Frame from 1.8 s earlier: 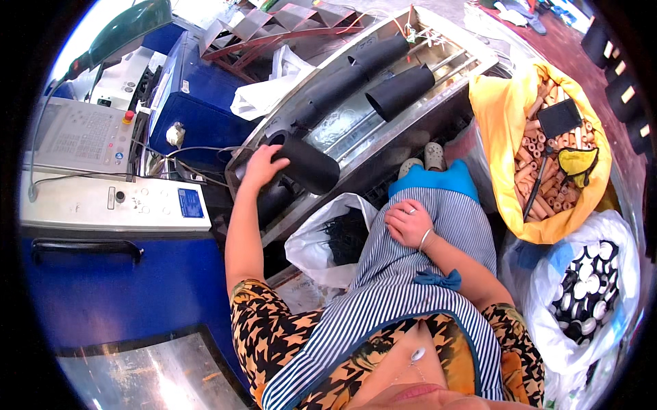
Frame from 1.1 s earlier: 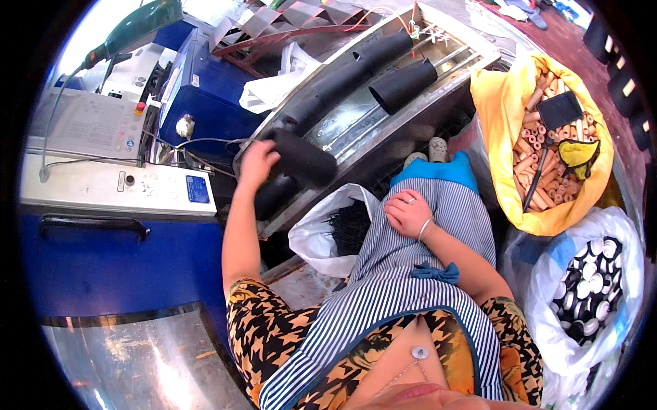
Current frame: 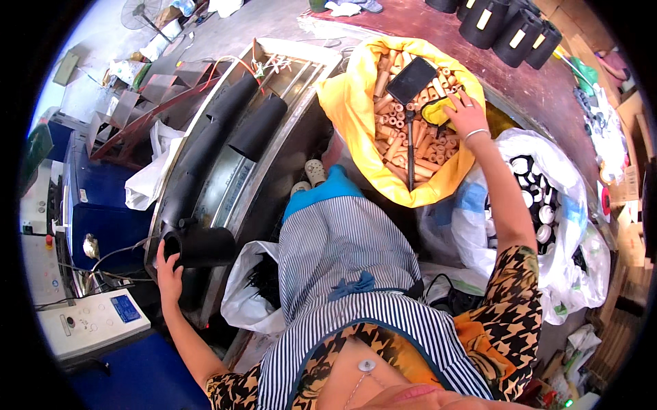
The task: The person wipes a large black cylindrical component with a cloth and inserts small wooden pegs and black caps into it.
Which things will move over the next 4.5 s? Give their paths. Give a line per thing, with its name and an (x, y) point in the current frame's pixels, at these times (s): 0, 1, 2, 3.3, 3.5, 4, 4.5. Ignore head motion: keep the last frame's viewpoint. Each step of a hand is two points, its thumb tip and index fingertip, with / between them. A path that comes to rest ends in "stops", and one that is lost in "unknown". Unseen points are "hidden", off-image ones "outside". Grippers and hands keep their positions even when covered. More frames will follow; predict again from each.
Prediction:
black plastic jug body: (200, 247) (193, 252) (208, 231) (264, 228) (281, 248) (295, 231) (261, 190)
yellow cloth: (438, 111) (198, 227) (239, 225) (278, 157) (269, 215) (233, 220) hidden
left hand: (179, 268)/(177, 257) (206, 260)/(188, 246) (199, 270)/(187, 265) (251, 261)/(240, 255) (230, 251)/(219, 227) (238, 233)/(256, 224) (220, 253)/(222, 232)
right hand: (453, 115)/(453, 109) (204, 231)/(200, 223) (227, 276)/(210, 275) (245, 200)/(235, 202) (277, 166)/(251, 190) (306, 191)/(270, 196) (298, 246)/(298, 202)

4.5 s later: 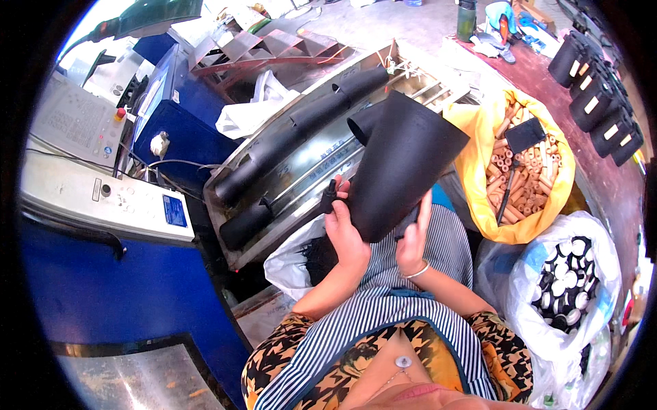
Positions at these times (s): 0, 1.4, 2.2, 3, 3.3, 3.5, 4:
black plastic jug body: (402, 164) (408, 216) (418, 212) (434, 220) (429, 224) (429, 220) (396, 183)
wooden peg: hidden hidden (394, 232) hidden hidden hidden (359, 179)
left hand: (334, 200)/(341, 184) (333, 200)/(357, 218) (353, 206)/(373, 230) (371, 220)/(380, 239) (365, 209)/(373, 233) (365, 202)/(375, 223) (363, 189)/(360, 190)
right hand: (413, 226)/(424, 190) (493, 184)/(492, 177) (403, 241)/(398, 223) (388, 253)/(396, 249) (383, 246)/(385, 239) (386, 238)/(390, 233) (540, 279)/(539, 277)

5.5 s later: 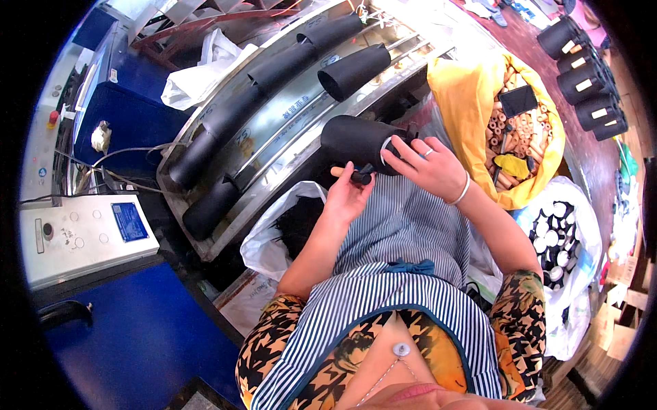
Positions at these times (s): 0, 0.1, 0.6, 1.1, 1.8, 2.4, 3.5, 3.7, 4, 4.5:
black plastic jug body: (359, 143) (358, 144) (362, 141) (399, 110) (382, 165) (402, 194) (408, 198) (404, 191) (413, 221) (571, 181)
wooden peg: (338, 172) (339, 173) (336, 172) (327, 135) (352, 159) (347, 167) (413, 245) (337, 145) (415, 260) hidden
black and white cap: (395, 152) (393, 152) (405, 154) hidden hidden hidden (340, 222) (342, 220) (345, 215) hidden
black round base lid: hidden hidden hidden hidden (471, 299) (476, 193) (451, 181) (467, 176) (453, 218) (534, 214)
left hand: (350, 161)/(359, 165) (350, 162)/(360, 164) (351, 163)/(361, 167) (383, 158)/(375, 143) (340, 175)/(340, 155) (341, 187)/(336, 168) (409, 258)/(423, 254) (334, 177)/(330, 162) (423, 276)/(431, 271) (420, 160)/(423, 145)
right hand: (411, 167)/(387, 150) (408, 166)/(385, 148) (403, 175)/(414, 128) (436, 187)/(420, 192) (468, 297)/(474, 295) (485, 203)/(486, 184) (450, 157)/(436, 160) (488, 189)/(466, 165) (454, 183)/(449, 178) (596, 214)/(588, 207)

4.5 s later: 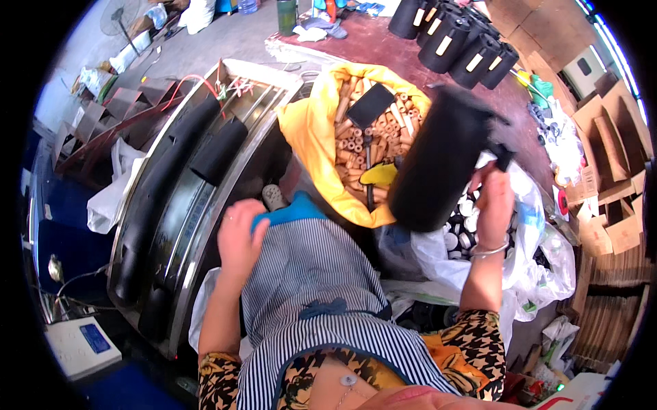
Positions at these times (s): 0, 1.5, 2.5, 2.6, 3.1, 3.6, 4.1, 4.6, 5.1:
black plastic jug body: (441, 159) (481, 77) stops
left hand: (268, 225)/(261, 211) (290, 236)/(286, 229) (278, 240)/(276, 230) (279, 241)/(276, 231) (282, 243)/(281, 233) (289, 245)/(289, 240) (289, 247)/(289, 240) (288, 246)/(286, 244) (283, 248)/(283, 244)
right hand: (493, 173)/(481, 171) (289, 217)/(276, 205) (254, 253)/(245, 239) (255, 254)/(246, 239) (255, 250)/(252, 241) (264, 230)/(265, 231) (266, 242)/(269, 239) (258, 227)/(266, 230) (253, 227)/(263, 230)

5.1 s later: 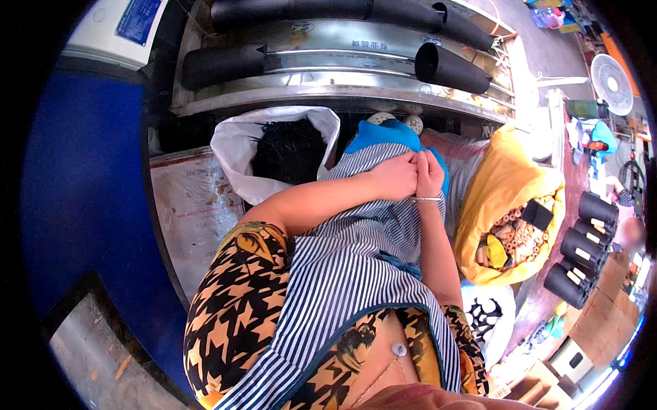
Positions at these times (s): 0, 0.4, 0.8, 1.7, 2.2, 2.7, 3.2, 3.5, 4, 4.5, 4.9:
black plastic jug body: hidden hidden hidden hidden hidden (179, 202) (200, 190) (205, 208) (243, 160) (301, 150) (297, 154)
left hand: (408, 190)/(409, 187) (415, 191)/(412, 188) (413, 191)/(410, 187) (415, 190)/(417, 186) (196, 167)/(196, 168) (224, 191)/(219, 180) (188, 176)/(173, 178) (186, 221)/(182, 230) (199, 143)/(209, 139) (265, 124)/(281, 125) (268, 132)/(283, 134)
right hand: (421, 153)/(418, 163) (427, 154)/(424, 165) (427, 155)/(423, 165) (428, 154)/(417, 162) (420, 154)/(415, 161) (430, 162)/(425, 171) (433, 166)/(428, 176) (428, 160)/(425, 170) (281, 223)/(269, 185) (306, 195)/(312, 164) (336, 197)/(345, 166)

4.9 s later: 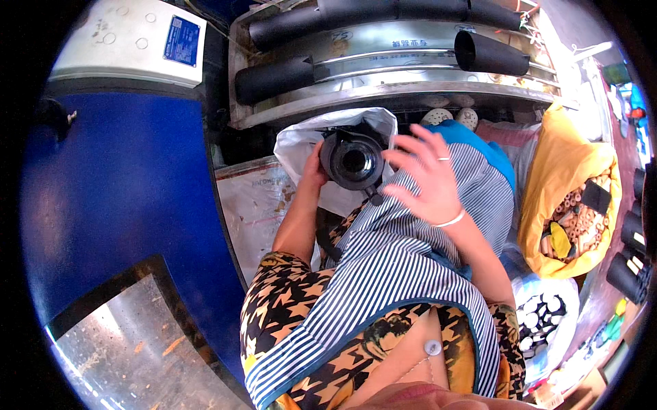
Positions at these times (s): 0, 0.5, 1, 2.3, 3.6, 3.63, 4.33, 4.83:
yellow cloth: (560, 239) (560, 239) (560, 239) (560, 239) (441, 119) (427, 109) (353, 103) (385, 63)
black plastic jug body: (352, 157) (369, 51) (404, 55) (423, 51) stops
black plastic jug body: (274, 79) (274, 79) (274, 79) (310, 63) (336, 97) (337, 94) (334, 94) (388, 83)
left hand: (322, 139)/(336, 139) (310, 68)/(317, 61) (362, 59)/(360, 57) (274, 49)/(268, 31) (322, 110)/(316, 73) (322, 111)/(317, 73) (338, 102)/(328, 75) (359, 153)/(351, 135)
right hand: (387, 189)/(392, 157) (426, 175)/(429, 162) (429, 179)/(433, 169) (425, 175)/(429, 169) (468, 113)/(456, 108) (452, 102)/(439, 98) (359, 107)/(350, 98) (372, 101)/(375, 61)

